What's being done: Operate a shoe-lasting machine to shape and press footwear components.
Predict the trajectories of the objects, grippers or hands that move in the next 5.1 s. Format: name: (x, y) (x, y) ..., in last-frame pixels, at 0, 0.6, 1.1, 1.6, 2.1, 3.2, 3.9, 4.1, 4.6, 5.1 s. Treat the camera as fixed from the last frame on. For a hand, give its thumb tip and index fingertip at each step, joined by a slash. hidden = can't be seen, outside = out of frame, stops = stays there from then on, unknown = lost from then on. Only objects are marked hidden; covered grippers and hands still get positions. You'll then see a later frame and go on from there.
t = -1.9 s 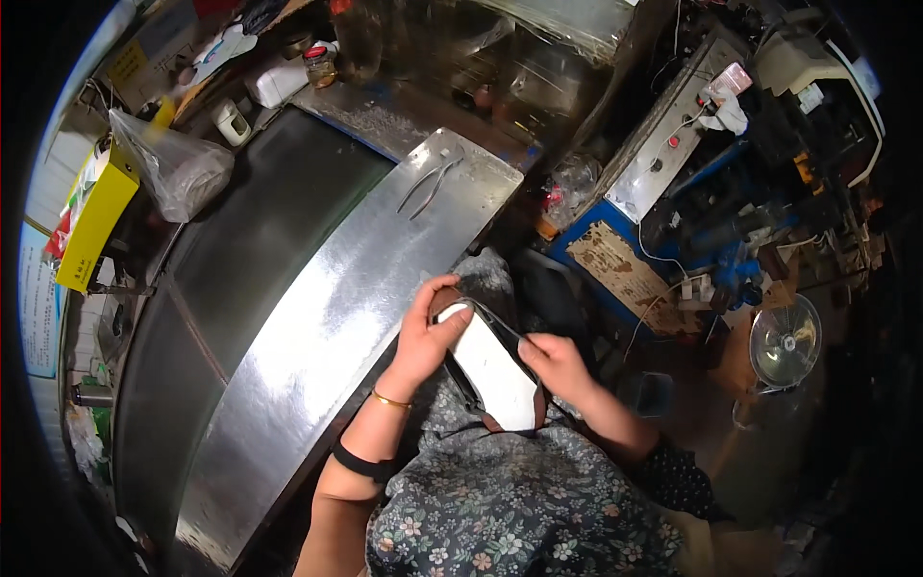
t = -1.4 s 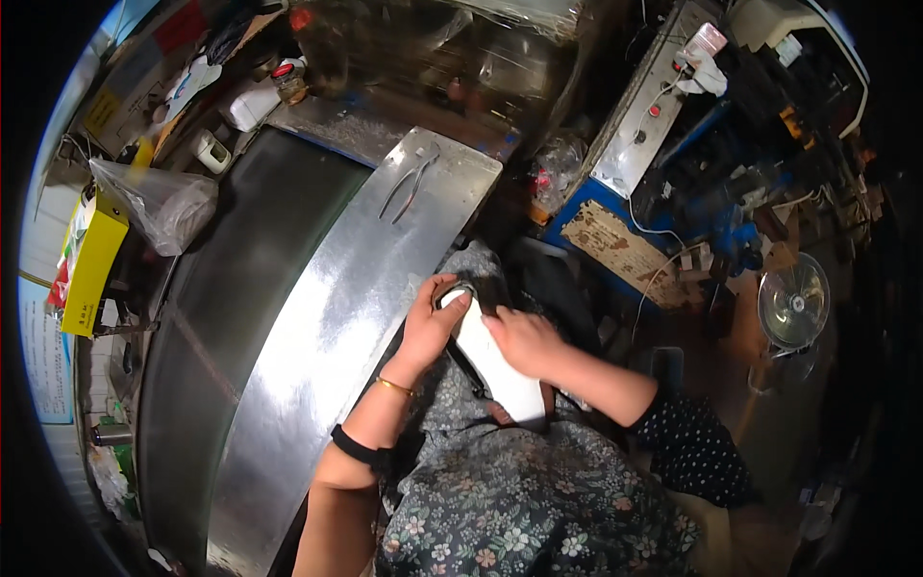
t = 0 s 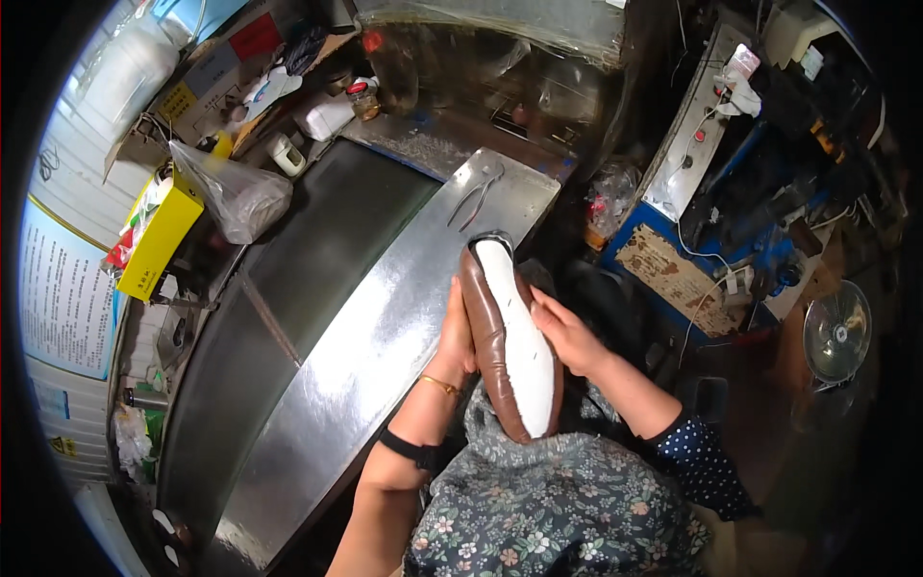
brown leather shoe with white insole: (512, 339) (784, 207) (820, 193) (821, 196) (820, 196) (815, 170) (816, 173) (819, 173) stops
left hand: (457, 276)/(497, 279) (527, 373)/(526, 357) (525, 369)/(522, 358) (534, 362)/(535, 351) (536, 330)/(533, 325) (525, 323)/(519, 312) (526, 323)/(517, 314) (529, 324)/(521, 313) (534, 325)/(528, 316) (526, 324)/(521, 319)
right hand: (533, 308)/(521, 291) (782, 244)/(802, 203) (810, 212)/(825, 182) (817, 216)/(832, 189) (814, 218)/(824, 189) (808, 169)/(820, 153) (808, 169)/(821, 154) (811, 168)/(824, 153) (820, 163)/(834, 149) (822, 164)/(834, 154)

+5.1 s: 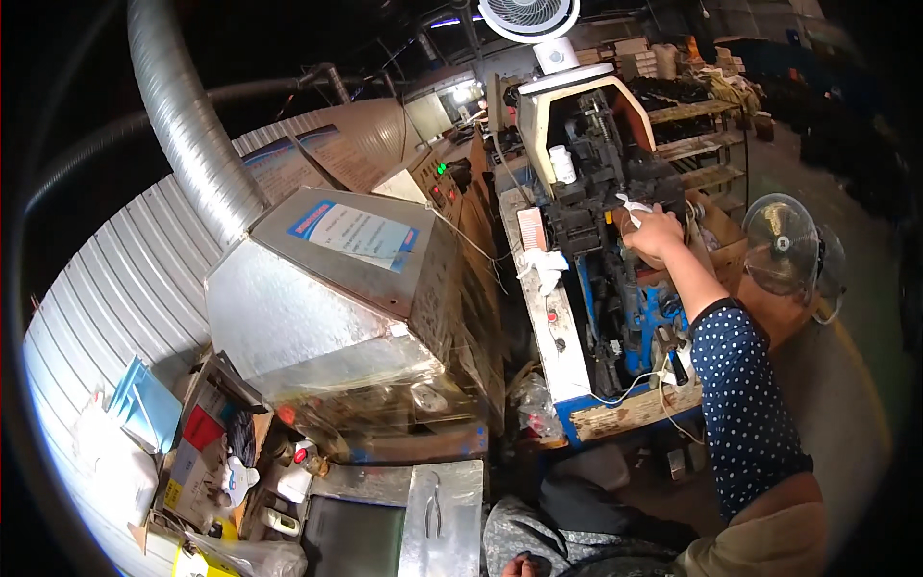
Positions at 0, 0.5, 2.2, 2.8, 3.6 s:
brown leather shoe with white insole: (642, 228) (648, 251) (416, 447) (387, 421) (387, 421)
left hand: (527, 562)/(524, 559) (528, 560)/(522, 554) outside outside outside
right hand: (632, 243)/(635, 212) (648, 278)/(655, 234) (419, 474)/(420, 461) (567, 543)/(564, 539) (474, 554)/(471, 531)

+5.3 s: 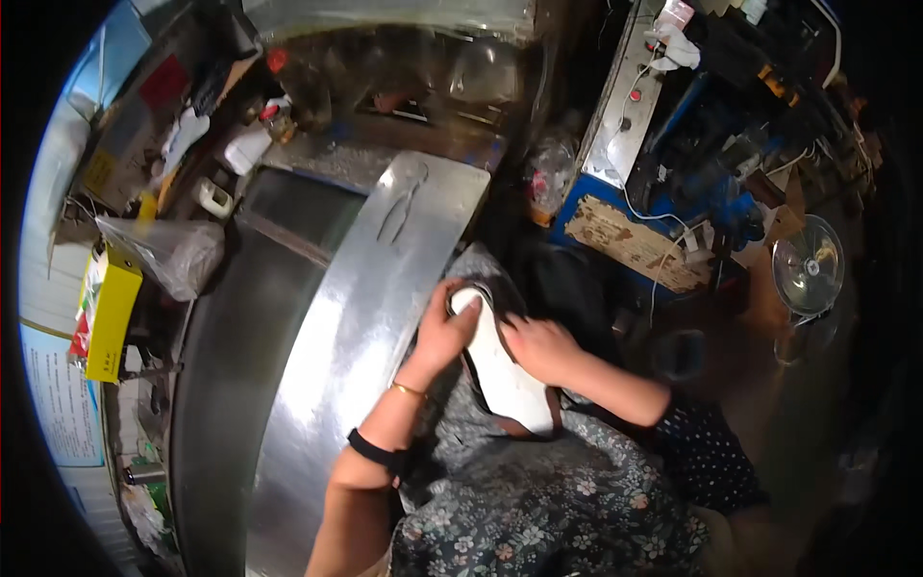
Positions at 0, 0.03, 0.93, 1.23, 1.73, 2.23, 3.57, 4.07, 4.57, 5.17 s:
brown leather shoe with white insole: (502, 364) (503, 363) (458, 355) (439, 355) (752, 164) (787, 139) (788, 102) hidden hidden hidden
brown leather shoe with white insole: hidden hidden hidden hidden hidden hidden hidden hidden (250, 506) (288, 446)
left hand: (477, 307)/(465, 286) (479, 308)/(467, 286) (434, 358)/(424, 373) (388, 315)/(414, 301) (491, 369)/(477, 329) (500, 373)/(496, 343) (504, 361)/(503, 345) (315, 439)/(293, 438) (232, 486)/(225, 496) (298, 457)/(301, 453)
right hand: (505, 353)/(506, 330) (508, 361)/(506, 331) (465, 357)/(488, 323) (461, 330)/(452, 303) (725, 204)/(744, 156) (760, 158)/(773, 129) (764, 104)/(778, 95) unknown

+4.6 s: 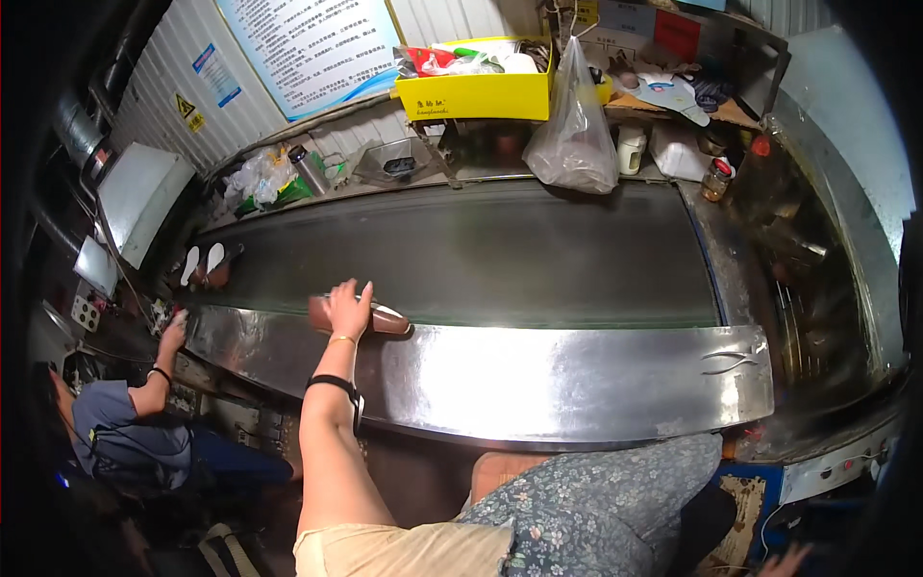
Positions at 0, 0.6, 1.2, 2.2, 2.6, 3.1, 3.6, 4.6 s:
brown leather shoe with white insole: (361, 316) (487, 363) (685, 565) (677, 530) (683, 517) (681, 501) (684, 463) (667, 419)
left hand: (376, 292)/(356, 284) (476, 377)/(473, 372) (712, 475)/(707, 489) (680, 476)/(682, 454) (684, 433)/(689, 440) (662, 479)/(675, 434) (631, 479)/(636, 427) (719, 512)/(730, 497)

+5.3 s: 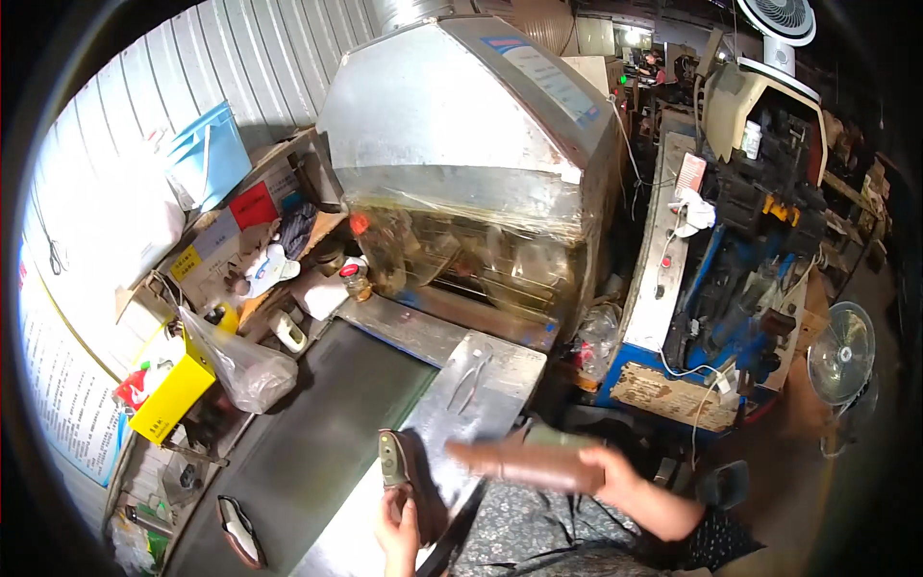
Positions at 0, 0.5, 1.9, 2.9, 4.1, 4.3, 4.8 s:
brown leather shoe with white insole: (531, 462) (474, 295) stops
brown leather shoe with white insole: (402, 485) (402, 486) (791, 269) hidden (790, 240) stops
brown leather shoe with white insole: (241, 532) (241, 532) hidden (249, 513) (513, 521) (535, 517) (543, 502)
left hand: (415, 504)/(401, 492) (414, 484)/(387, 472) (518, 520)/(511, 504) (296, 539)/(275, 543) (510, 445)/(536, 445) (523, 448)/(539, 446) (530, 471)/(524, 452)
right hand: (578, 455)/(564, 444) (443, 443)/(442, 421) (767, 304)/(781, 267) unknown

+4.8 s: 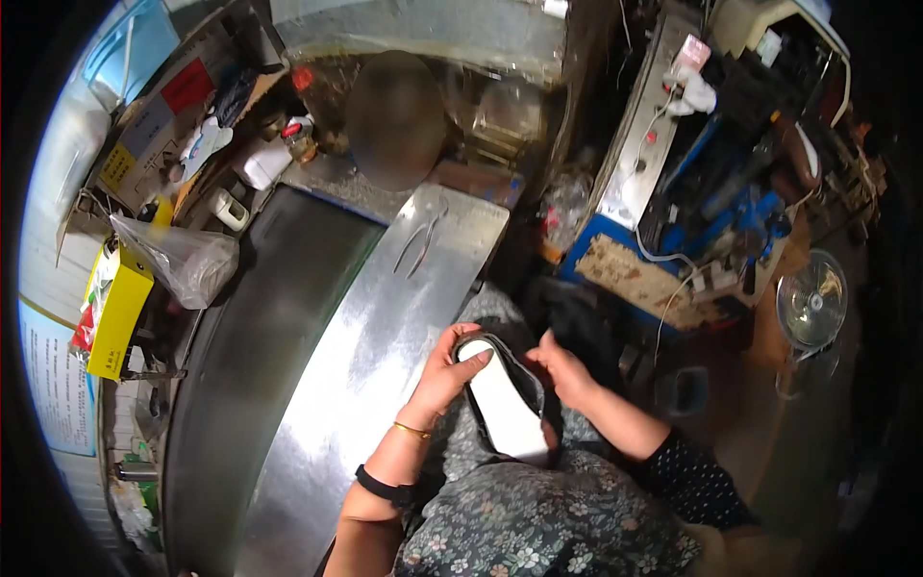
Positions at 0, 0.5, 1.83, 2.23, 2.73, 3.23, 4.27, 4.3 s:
brown leather shoe with white insole: (802, 159) (802, 159) (802, 159) (802, 159) (757, 187) (511, 411) (474, 131) (474, 131)
brown leather shoe with white insole: (505, 400) (518, 403) (473, 387) (370, 373) (362, 377) (362, 377) (425, 350) (448, 339)
left hand: (488, 350)/(482, 326) (486, 352)/(480, 331) (485, 433)/(448, 387) (397, 438)/(375, 406) (519, 408)/(519, 383) (485, 379)/(464, 359) (390, 359)/(405, 340) (412, 359)/(417, 335)
right hand: (528, 351)/(515, 369) (501, 381)/(507, 365) (483, 373)/(490, 345) (740, 181)/(755, 157) (728, 254)/(763, 219) (525, 413)/(501, 366) (428, 376)/(438, 322) (455, 365)/(459, 309)

